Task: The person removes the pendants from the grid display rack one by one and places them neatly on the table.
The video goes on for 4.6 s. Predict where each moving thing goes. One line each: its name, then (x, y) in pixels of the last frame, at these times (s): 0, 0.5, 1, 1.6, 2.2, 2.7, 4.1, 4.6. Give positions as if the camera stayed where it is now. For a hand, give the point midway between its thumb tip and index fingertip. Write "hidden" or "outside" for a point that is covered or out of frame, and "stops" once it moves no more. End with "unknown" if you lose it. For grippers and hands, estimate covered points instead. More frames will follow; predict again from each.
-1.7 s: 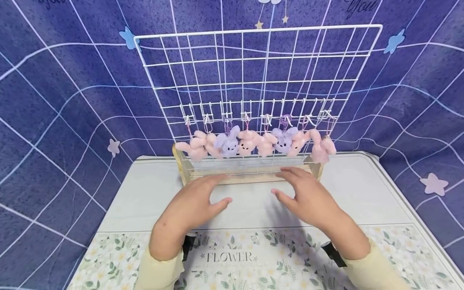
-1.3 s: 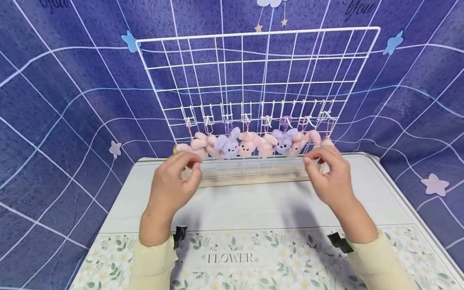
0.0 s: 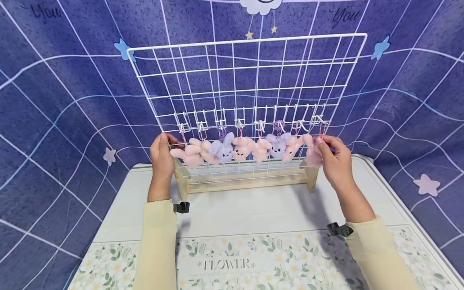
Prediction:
pink plush bunny pendant: (312, 152) (316, 154) (320, 153) (311, 179) (298, 193) (294, 200) (302, 213) (302, 213)
right hand: (313, 139) (313, 142) (321, 138) (303, 170) (292, 194) (294, 202) (288, 173) (287, 159)

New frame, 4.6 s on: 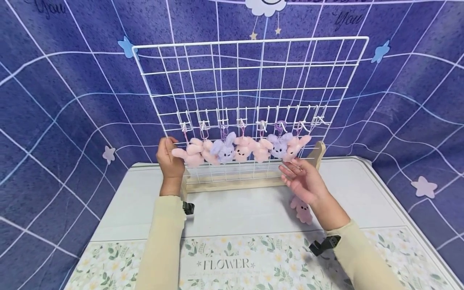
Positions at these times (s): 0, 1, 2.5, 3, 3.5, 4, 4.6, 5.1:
pink plush bunny pendant: (294, 147) (305, 148) (289, 184) (286, 195) (288, 207) stops
right hand: (288, 160) (295, 145) (281, 177) (279, 188) (279, 202) (277, 206) (276, 196) (286, 161)

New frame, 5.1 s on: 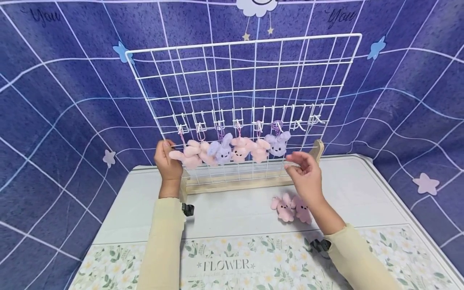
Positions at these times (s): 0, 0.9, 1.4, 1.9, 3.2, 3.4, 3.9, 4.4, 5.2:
purple plush bunny pendant: (278, 145) (273, 150) (279, 151) (282, 152) (275, 168) (273, 168) (272, 175) (266, 190) (267, 208)
right hand: (284, 160) (274, 149) (283, 149) (287, 148) (277, 167) (274, 166) (271, 172) (267, 185) (262, 200)

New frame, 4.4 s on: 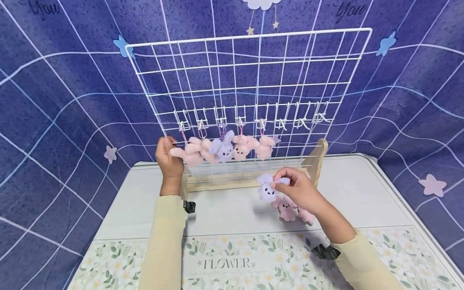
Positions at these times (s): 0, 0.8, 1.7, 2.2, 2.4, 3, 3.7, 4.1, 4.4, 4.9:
purple plush bunny pendant: (268, 189) (268, 208) (268, 213) (266, 208) (271, 209) stops
pink plush bunny pendant: (265, 147) (265, 147) (265, 147) (265, 147) (265, 147) (265, 147) (266, 151) (269, 151) (268, 156) (259, 172)
right hand: (269, 184) (263, 199) (259, 205) (259, 195) (257, 178) (263, 161) (266, 162) (267, 158) (270, 162) (260, 175)

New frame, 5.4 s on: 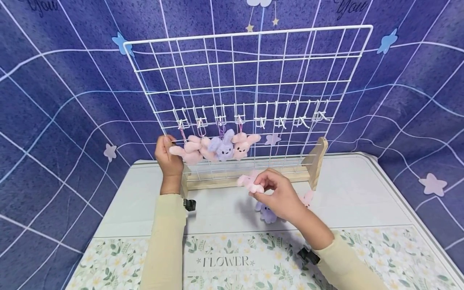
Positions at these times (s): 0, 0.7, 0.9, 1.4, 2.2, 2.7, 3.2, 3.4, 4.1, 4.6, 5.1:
pink plush bunny pendant: (251, 184) (247, 199) (247, 203) (245, 207) (245, 215) stops
pink plush bunny pendant: (243, 145) (243, 145) (243, 145) (243, 145) (243, 145) (243, 145) (244, 150) (245, 152) (248, 159) (242, 178) (235, 197)
right hand: (249, 190) (247, 204) (247, 209) (247, 220) (242, 170) (241, 157) (241, 156) (242, 156) (244, 161) (239, 179) (233, 195)

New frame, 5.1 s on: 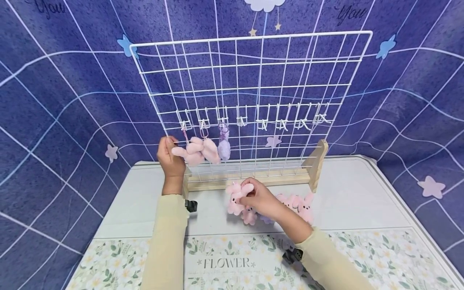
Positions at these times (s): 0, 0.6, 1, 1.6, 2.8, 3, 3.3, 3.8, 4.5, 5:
pink plush bunny pendant: (237, 198) (232, 212) stops
purple plush bunny pendant: (224, 148) (224, 148) (224, 148) (224, 148) (224, 148) (224, 148) (227, 152) (231, 152) (233, 159) (230, 174)
right hand: (234, 196) (229, 206) (230, 204) (230, 203) (234, 156) (233, 153) (232, 151) (229, 152) (230, 155) (226, 169)

